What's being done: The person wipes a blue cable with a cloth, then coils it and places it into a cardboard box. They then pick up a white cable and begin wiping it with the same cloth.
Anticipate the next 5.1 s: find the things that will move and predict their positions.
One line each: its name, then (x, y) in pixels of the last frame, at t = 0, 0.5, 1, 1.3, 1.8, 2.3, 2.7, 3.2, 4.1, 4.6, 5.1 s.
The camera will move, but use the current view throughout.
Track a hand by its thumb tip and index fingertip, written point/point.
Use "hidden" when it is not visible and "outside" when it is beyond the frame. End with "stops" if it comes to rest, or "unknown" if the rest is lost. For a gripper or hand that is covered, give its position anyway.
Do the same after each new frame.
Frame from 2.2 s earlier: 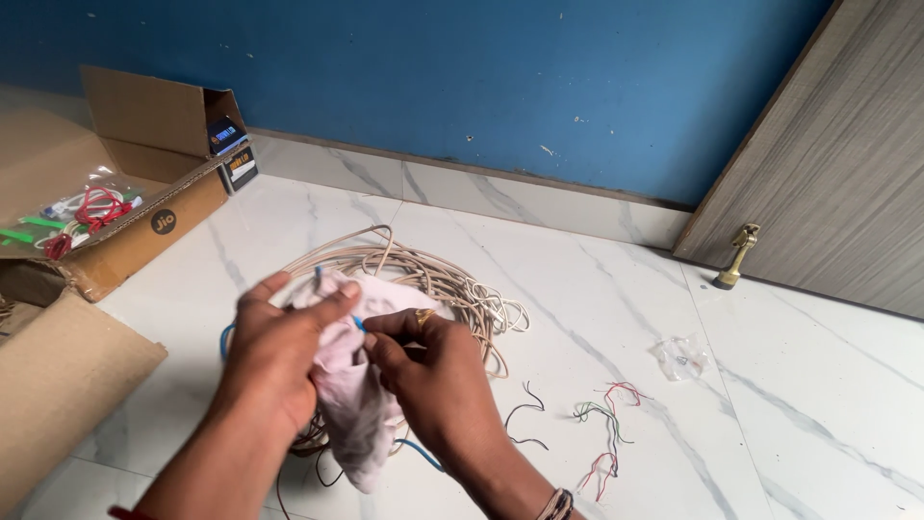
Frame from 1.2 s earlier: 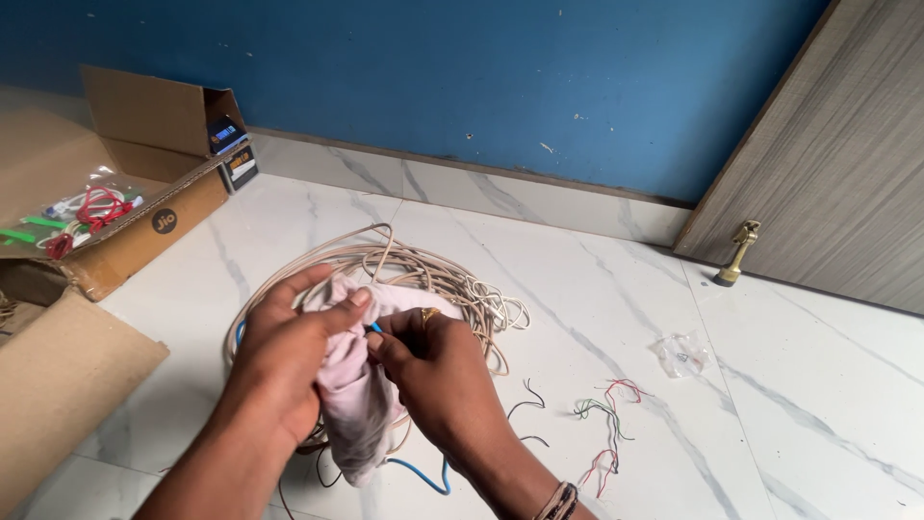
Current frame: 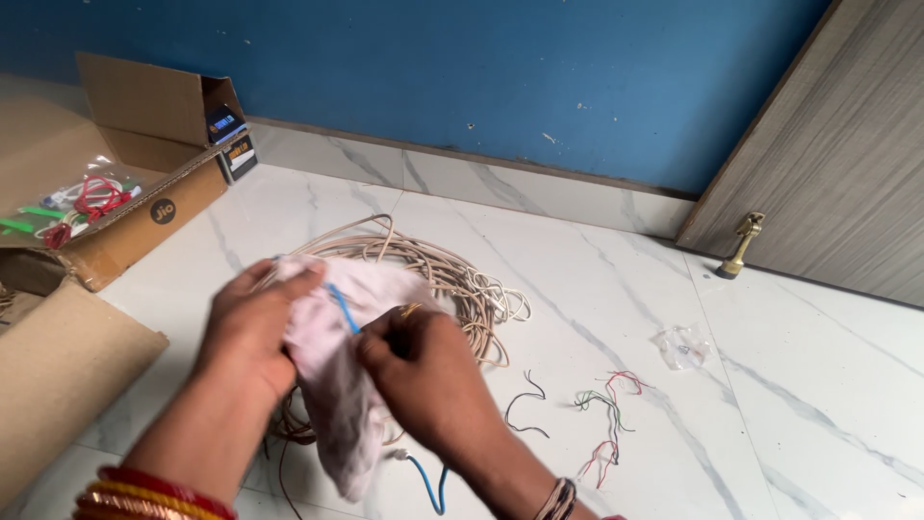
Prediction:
blue cable with white plugs: (348, 313) (369, 316) (372, 318) (375, 318) (355, 304) (354, 303) (362, 301) (343, 308) (370, 308) (377, 300) (393, 419)
pale pink cloth: (339, 361) (355, 376) (358, 378) (357, 373) (328, 344) (334, 352) (339, 356) (326, 351) (334, 378) (347, 369) (337, 371)
left hand: (317, 266)/(293, 255) (365, 292)/(330, 268) (366, 295)/(302, 271) (370, 290)/(303, 269) (331, 260)/(269, 229) (321, 264)/(282, 244) (334, 263)/(301, 247) (307, 258)/(274, 240) (360, 286)/(335, 254) (370, 285)/(337, 240) (360, 280)/(315, 240)
right hand: (365, 341)/(370, 359) (377, 318)/(381, 330) (379, 321)/(378, 327) (384, 321)/(380, 325) (378, 313)/(371, 314) (368, 320)/(366, 324) (363, 315)/(361, 323) (352, 329)/(348, 344) (373, 314)/(374, 334) (382, 304)/(380, 326) (371, 309)/(365, 333)

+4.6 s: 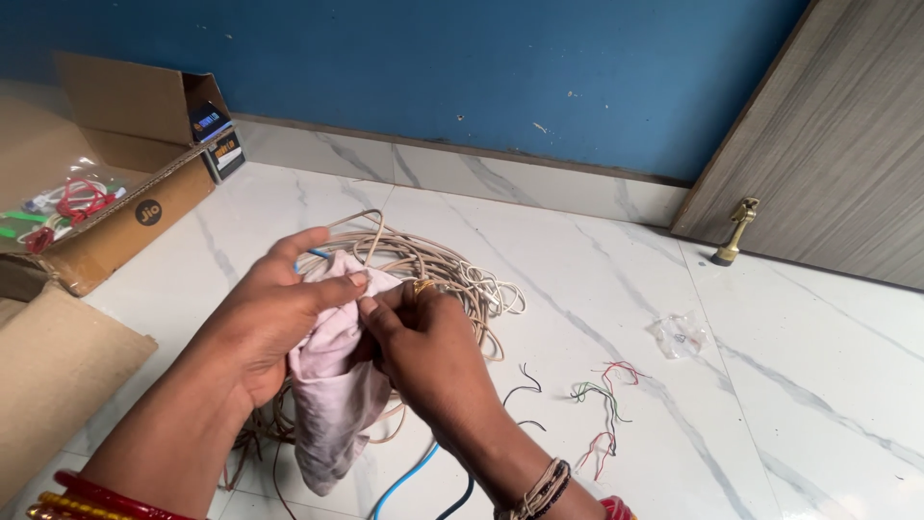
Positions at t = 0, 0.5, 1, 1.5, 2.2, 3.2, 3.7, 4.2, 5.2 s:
blue cable with white plugs: (362, 298) (382, 417) (396, 419) (396, 422) (420, 441) (376, 401) (409, 419) (411, 418) (418, 432)
pale pink cloth: (335, 368) (324, 371) (329, 365) (339, 362) (329, 360) (306, 356) (326, 354) (342, 360) (339, 352)
left hand: (355, 282)/(321, 238) (345, 278)/(300, 240) (354, 282)/(323, 239) (347, 279)/(315, 233) (327, 269)/(293, 244) (299, 262)/(260, 235) (338, 269)/(298, 234) (354, 277)/(343, 260) (319, 252)/(342, 257)
right hand: (366, 301)/(365, 324) (355, 306)/(351, 331) (369, 305)/(366, 320) (368, 308)/(363, 319) (356, 310)/(353, 331) (329, 303)/(334, 300) (360, 309)/(352, 317) (371, 308)/(362, 323) (357, 304)/(350, 325)

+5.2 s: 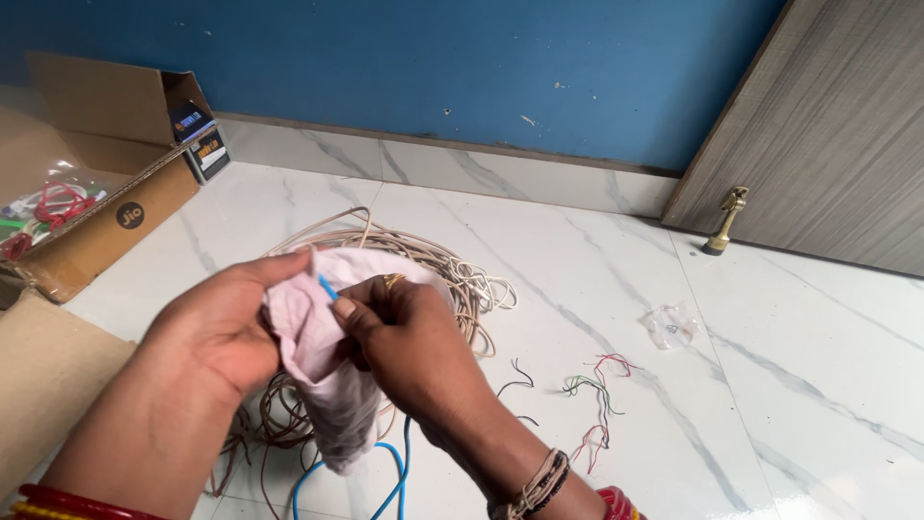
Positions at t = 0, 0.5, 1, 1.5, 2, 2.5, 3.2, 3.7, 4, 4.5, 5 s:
blue cable with white plugs: (406, 430) (397, 457) (397, 456) (374, 420) (362, 406) (394, 462) (394, 464) (407, 465) (391, 469) (391, 466) (376, 466)
pale pink cloth: (325, 351) (326, 373) (328, 374) (312, 371) (305, 370) (325, 380) (307, 379) (301, 375) (316, 382) (325, 390) (298, 369)
left hand: (302, 249)/(326, 253) (315, 282)/(325, 267) (324, 277)/(295, 264) (325, 282)/(301, 257) (318, 274)/(289, 249) (334, 292)/(306, 258) (311, 290)/(292, 262) (277, 285)/(267, 261) (303, 287)/(288, 268) (318, 295)/(318, 280) (292, 280)/(310, 261)
right hand: (339, 301)/(333, 323) (336, 300)/(349, 319) (331, 316)/(339, 334) (344, 287)/(357, 309) (335, 327)/(334, 321) (352, 326)/(351, 330) (330, 307)/(336, 341) (340, 304)/(346, 341) (323, 325)/(334, 359) (330, 323)/(341, 357) (313, 324)/(324, 335)

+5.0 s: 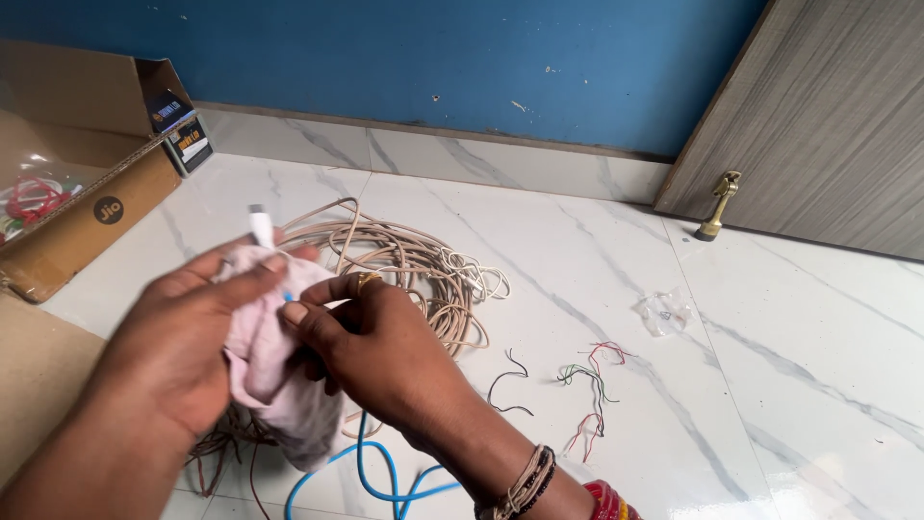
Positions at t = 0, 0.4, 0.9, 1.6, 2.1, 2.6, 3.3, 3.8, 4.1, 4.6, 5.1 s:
blue cable with white plugs: (365, 455) (379, 454) (376, 446) (401, 431) (270, 313) (367, 446) (321, 324) (302, 278) (257, 294) (256, 242) (325, 304)
pale pink cloth: (280, 358) (303, 368) (226, 379) (273, 472) stops
left hand: (273, 266)/(293, 247) (298, 288)/(293, 256) (211, 294)/(207, 249) (300, 276)/(330, 308) (221, 208)/(220, 184) (291, 309)/(325, 297) (290, 266)/(303, 313) (219, 212)/(222, 210) (190, 218)/(201, 212) (278, 262)/(271, 257) (298, 265)/(333, 309)
right hand: (296, 312)/(308, 323) (319, 316)/(328, 316) (326, 301)/(329, 309) (350, 259)/(350, 267) (288, 338)/(304, 356) (294, 332)/(314, 314) (332, 264)/(347, 265) (314, 292)/(334, 315) (295, 342)/(313, 351) (324, 323)/(327, 313) (349, 265)/(361, 253)

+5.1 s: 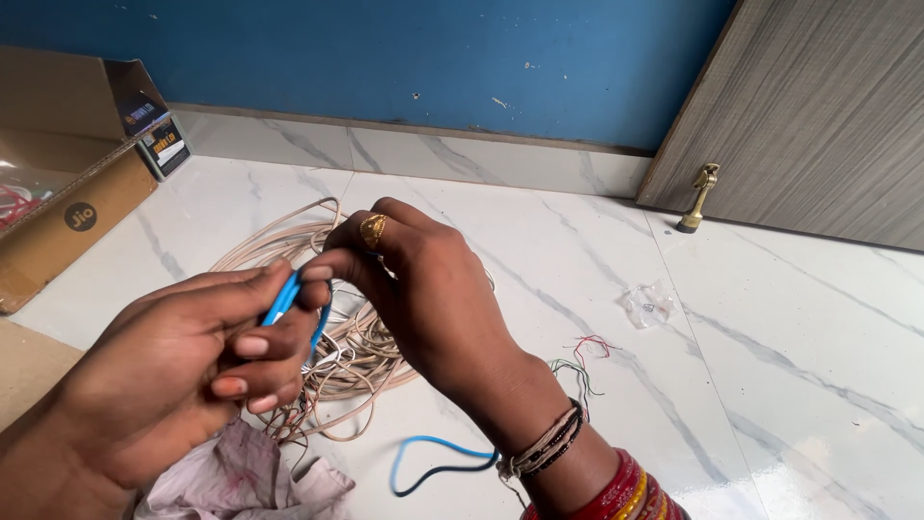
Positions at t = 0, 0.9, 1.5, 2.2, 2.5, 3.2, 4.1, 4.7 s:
blue cable with white plugs: (300, 306) (192, 261) (280, 272) (287, 291) (236, 271) (240, 282) (268, 325) (194, 264)
left hand: (273, 268)/(311, 311) (158, 213)/(187, 203) (275, 278)/(283, 315) (226, 231)/(261, 251) (167, 216)/(198, 220) (270, 298)/(260, 299) (199, 254)/(220, 295) (225, 262)/(237, 252)
right hand: (323, 265)/(335, 253) (259, 367)/(278, 368) (298, 315)/(316, 318) (345, 299)/(349, 297) (288, 337)/(310, 351) (330, 347)/(300, 339) (311, 270)/(311, 281) (254, 409)/(264, 403)

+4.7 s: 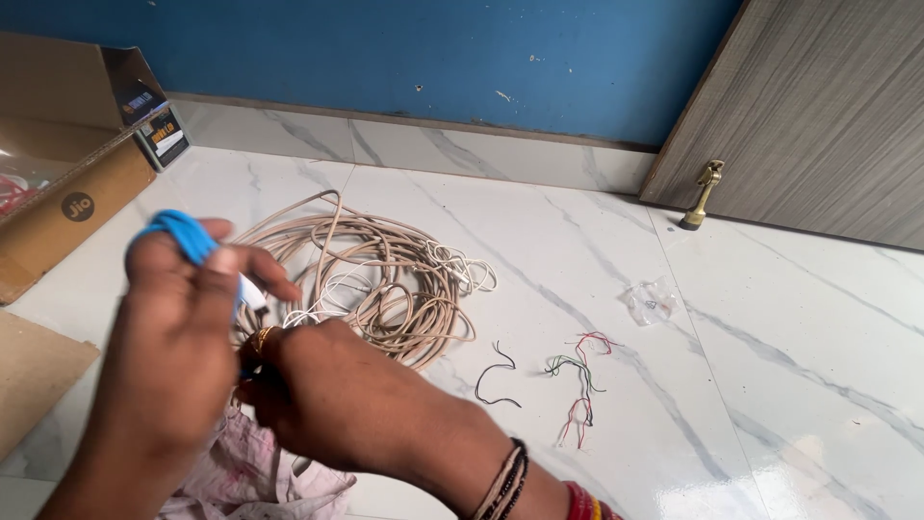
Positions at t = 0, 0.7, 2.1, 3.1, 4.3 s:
blue cable with white plugs: (195, 253) (273, 315) (281, 348) (282, 315) (409, 300)
left hand: (227, 250)/(239, 241) (262, 261)/(290, 322) (224, 261)/(299, 298) (250, 239)/(247, 268) (405, 253)/(410, 247)
right hand: (256, 400)/(265, 395) (293, 309)/(281, 270) (295, 293)/(291, 291) (282, 276)/(266, 243) (432, 241)/(427, 252)

